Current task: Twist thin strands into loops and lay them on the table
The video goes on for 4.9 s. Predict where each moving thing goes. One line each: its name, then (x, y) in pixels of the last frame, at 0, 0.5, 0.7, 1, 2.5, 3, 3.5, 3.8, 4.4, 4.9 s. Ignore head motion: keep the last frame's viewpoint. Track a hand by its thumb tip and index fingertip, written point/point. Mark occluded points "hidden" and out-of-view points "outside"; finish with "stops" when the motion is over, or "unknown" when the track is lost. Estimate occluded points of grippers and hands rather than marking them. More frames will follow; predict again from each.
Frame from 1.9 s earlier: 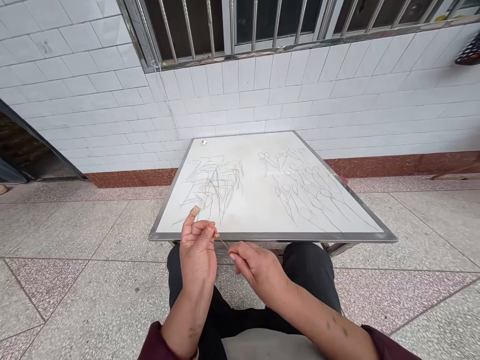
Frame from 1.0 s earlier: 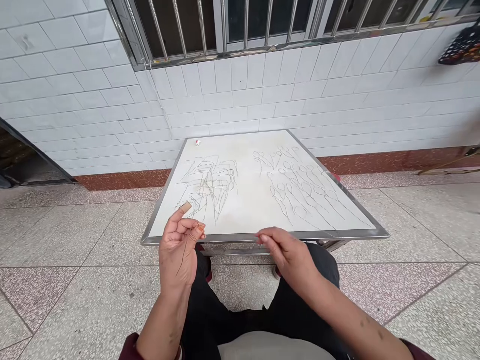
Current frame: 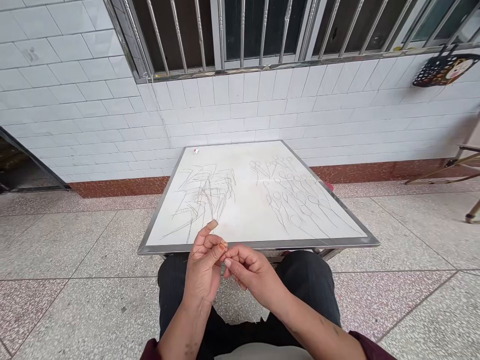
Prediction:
thin wire strand: (225, 253) (226, 251) (226, 251) (226, 252) (233, 251) (245, 244) (260, 241) (256, 245) stops
left hand: (224, 243)/(213, 223) (225, 242)/(211, 224) (224, 241)/(211, 225) (224, 242)/(212, 226) (227, 244)/(222, 235) (230, 247)/(226, 236) (215, 244)/(210, 231) (224, 251)/(227, 235) (219, 249)/(229, 230) (215, 254)/(238, 237)
right hand: (224, 259)/(222, 266) (230, 260)/(222, 263) (230, 260)/(222, 262) (231, 259)/(224, 261) (237, 252)/(237, 257) (247, 242)/(246, 249) (257, 231)/(257, 238) (253, 239)/(252, 247) (249, 241)/(251, 251) (251, 242)/(252, 252)

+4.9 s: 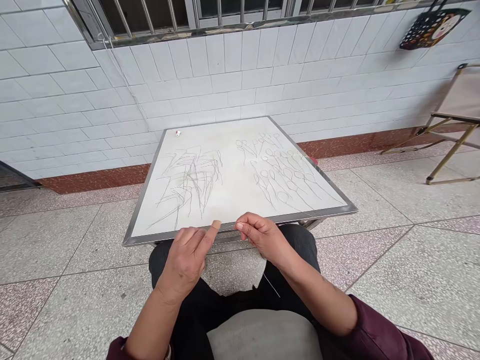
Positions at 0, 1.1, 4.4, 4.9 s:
thin wire strand: (241, 228) (246, 229) (245, 155) hidden
left hand: (199, 241)/(221, 221) (247, 252)/(256, 254) unknown
right hand: (236, 224)/(239, 233) (240, 213)/(238, 220) (244, 154)/(244, 156) (240, 163)/(243, 161)

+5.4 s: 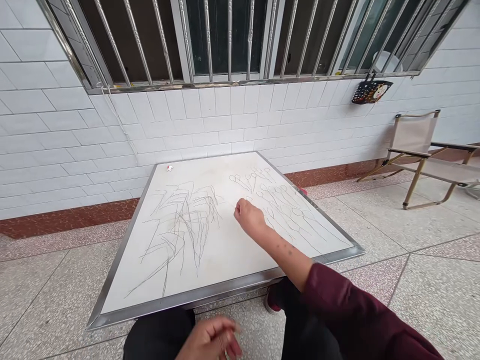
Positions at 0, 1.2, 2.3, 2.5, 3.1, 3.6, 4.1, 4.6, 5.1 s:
thin wire strand: (236, 211) (241, 302) (258, 308) (257, 307) (261, 315) (268, 337) (284, 305) (279, 307) (276, 307)
right hand: (238, 211)/(238, 212) (247, 311)/(239, 299) (270, 305)/(256, 309) (269, 303)/(255, 306) (269, 318)/(254, 321) (292, 346)/(266, 347) (296, 311)/(276, 314) (288, 304)/(273, 307) (284, 305)/(269, 308)

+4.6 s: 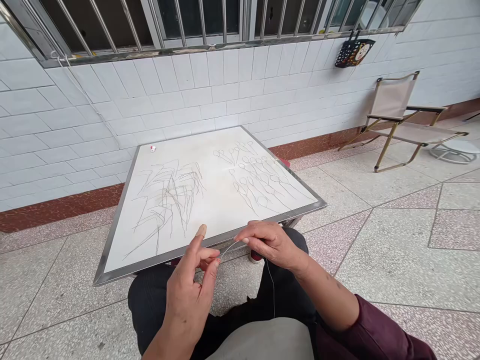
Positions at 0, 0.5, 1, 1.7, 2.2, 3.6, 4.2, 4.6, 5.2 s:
thin wire strand: (239, 241) (235, 241) (232, 242) (228, 248) (231, 240) (238, 236) (230, 237) (232, 234) (234, 233)
left hand: (214, 260)/(203, 228) (213, 263)/(211, 232) (208, 261)/(210, 232) (200, 258)/(207, 233) (199, 256)/(194, 229) (226, 227)/(222, 216) (230, 234)/(225, 218) (234, 232)/(229, 218) (235, 230)/(227, 217)
right hand: (244, 238)/(235, 243) (243, 240)/(232, 244) (240, 242)/(230, 245) (235, 248)/(224, 250) (234, 240)/(227, 241) (239, 235)/(233, 237) (233, 241)/(232, 243) (238, 237)/(237, 240) (237, 236)/(232, 233)

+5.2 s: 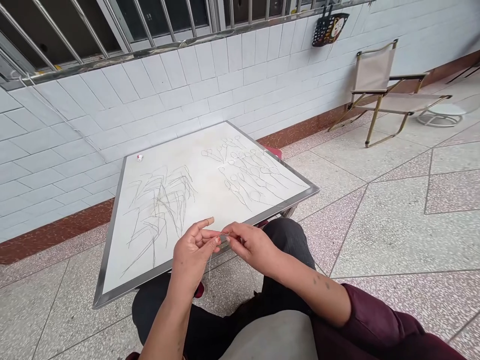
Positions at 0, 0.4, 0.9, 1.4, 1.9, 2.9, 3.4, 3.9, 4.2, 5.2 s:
thin wire strand: (224, 237) (224, 238) (222, 243) (220, 244) (216, 249) (211, 251) (207, 255) (205, 259) (209, 252) (207, 256)
left hand: (223, 235)/(215, 221) (221, 237)/(215, 224) (221, 238)/(213, 225) (218, 239)/(206, 225) (214, 240)/(204, 229) (209, 244)/(201, 233) (203, 245)/(197, 234) (191, 246)/(183, 231) (177, 258)/(174, 248) (200, 249)/(199, 238)
right hand: (229, 239)/(223, 237) (229, 240)/(226, 240) (225, 245)/(223, 244) (227, 244)/(222, 247) (223, 252)/(220, 258) (213, 254)/(207, 258) (211, 258)/(202, 260) (209, 262)/(203, 266) (208, 255)/(203, 267) (206, 258)/(206, 270)

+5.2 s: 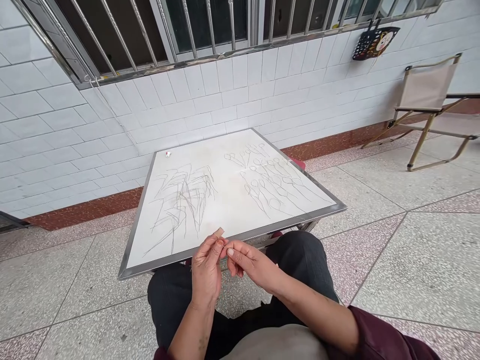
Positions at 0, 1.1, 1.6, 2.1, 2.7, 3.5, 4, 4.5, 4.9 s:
thin wire strand: (227, 248) (216, 266) (211, 256) (211, 258) (212, 242) (223, 228) (236, 226) (242, 238) (244, 238)
left hand: (221, 240)/(220, 231) (181, 239)/(176, 235) (203, 242)/(198, 233) (206, 241)/(202, 235) (207, 230)/(203, 227) (219, 224)/(209, 215) (210, 233)/(212, 234) (205, 234)/(201, 220) (208, 238)/(205, 222)
right hand: (226, 249)/(224, 261) (237, 282)/(235, 290) (213, 260)/(214, 252) (215, 259)/(212, 255) (219, 244)/(209, 246) (223, 226)/(224, 229) (230, 217)/(229, 221) (231, 225)/(228, 228) (234, 225)/(232, 230)

